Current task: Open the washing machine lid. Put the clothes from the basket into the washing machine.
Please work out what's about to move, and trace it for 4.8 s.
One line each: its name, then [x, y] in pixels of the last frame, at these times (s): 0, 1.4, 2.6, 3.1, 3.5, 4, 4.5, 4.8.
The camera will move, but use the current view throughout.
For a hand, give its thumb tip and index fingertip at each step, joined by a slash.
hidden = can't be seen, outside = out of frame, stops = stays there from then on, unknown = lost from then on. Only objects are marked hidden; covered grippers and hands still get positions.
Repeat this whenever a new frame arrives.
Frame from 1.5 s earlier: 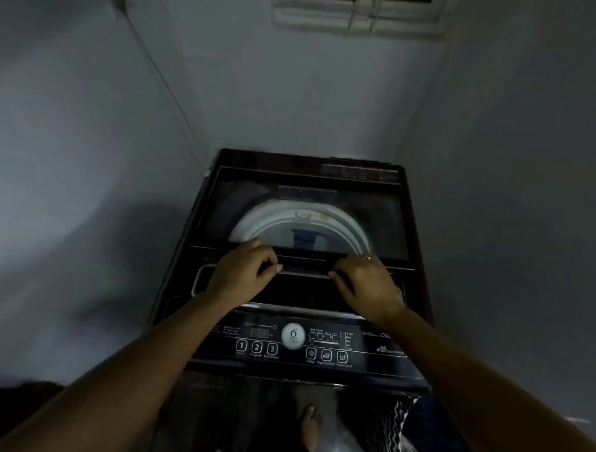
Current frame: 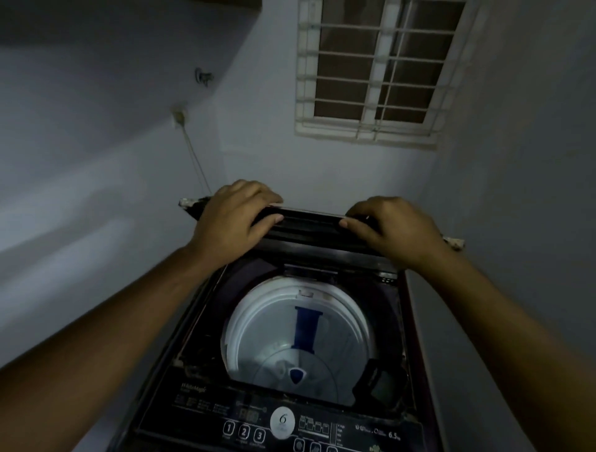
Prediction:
washing machine lid: [312, 233] [324, 195] [317, 197] stops
left hand: [280, 214]/[278, 200] [305, 188]/[308, 144] [362, 220]/[368, 175] [501, 377]/[501, 313] outside outside outside outside
right hand: [342, 219]/[346, 221] [344, 190]/[353, 152] [403, 234]/[421, 195] [555, 416]/[583, 368] outside outside outside outside

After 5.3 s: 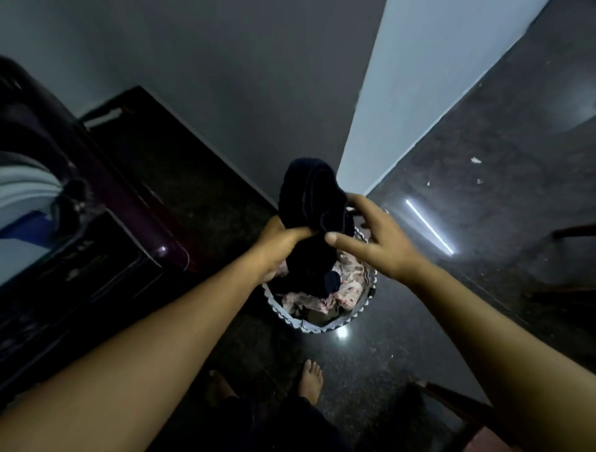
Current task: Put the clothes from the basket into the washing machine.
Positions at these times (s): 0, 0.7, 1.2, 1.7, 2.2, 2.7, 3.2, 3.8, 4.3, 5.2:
dark navy garment: [314, 219] [271, 69] outside hidden hidden outside outside [30, 261] outside outside
left hand: [320, 234]/[316, 222] outside [80, 52]/outside unknown
right hand: [326, 237]/[335, 199] [361, 136]/[343, 127] outside unknown

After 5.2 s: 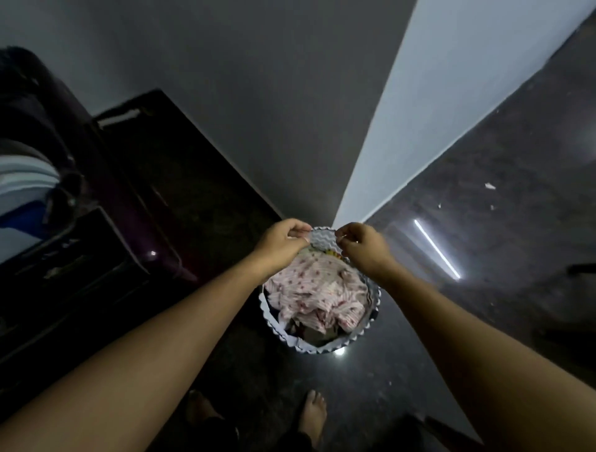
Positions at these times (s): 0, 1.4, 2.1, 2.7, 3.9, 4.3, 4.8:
pink striped floral garment: [317, 292] [327, 272] [319, 178] [102, 151] outside [3, 272] [28, 302]
left hand: [306, 240]/[309, 231] [311, 253]/[315, 241] [239, 120]/[269, 96] outside outside outside outside/[20, 289]
right hand: [339, 242]/[335, 243] [330, 274]/[343, 255] [374, 173]/[359, 163] outside outside [26, 243]/[36, 241] [49, 256]/[59, 252]

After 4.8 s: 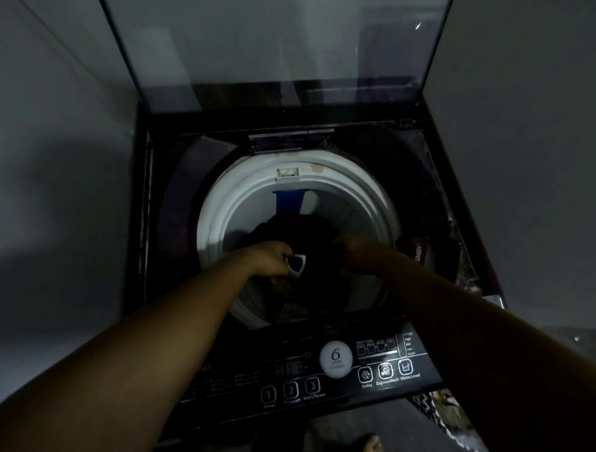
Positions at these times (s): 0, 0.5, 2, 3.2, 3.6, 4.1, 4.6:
colorful geometric print cloth: [452, 410] [452, 410] [473, 366] [538, 391] [576, 402] [560, 371] [591, 387]
left hand: [288, 278]/[291, 264] [341, 219]/[348, 201] [459, 394]/[457, 379] [532, 365]/[554, 384] [538, 428]/[523, 361] [560, 392]/[561, 387] [586, 412]/[593, 414]
right hand: [336, 257]/[333, 250] [419, 213]/[398, 201] [469, 404]/[477, 378] [546, 411]/[537, 389] outside [550, 439]/[576, 404] outside

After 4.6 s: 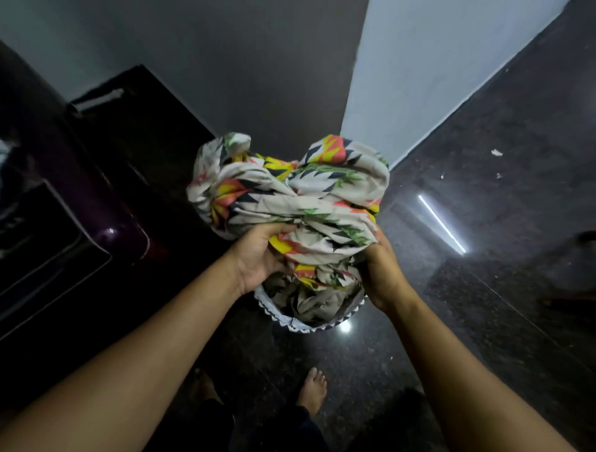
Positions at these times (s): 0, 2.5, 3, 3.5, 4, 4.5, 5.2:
colorful geometric print cloth: [298, 205] outside outside [3, 245] stops
khaki brown garment: [319, 304] [319, 304] [319, 304] [319, 304] [319, 304] [319, 304] [324, 287]
left hand: [298, 231]/[306, 229] outside unknown
right hand: [344, 241]/[342, 216] [15, 200]/[28, 190] unknown

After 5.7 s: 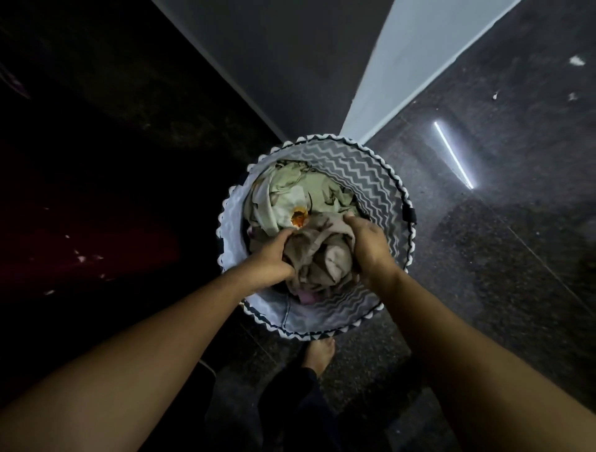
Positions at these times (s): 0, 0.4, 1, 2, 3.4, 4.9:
khaki brown garment: [323, 253] [324, 235] hidden hidden hidden hidden
left hand: [291, 277]/[296, 232] [299, 240]/[311, 224] unknown
right hand: [345, 214]/[333, 227] [356, 185]/[333, 201] unknown

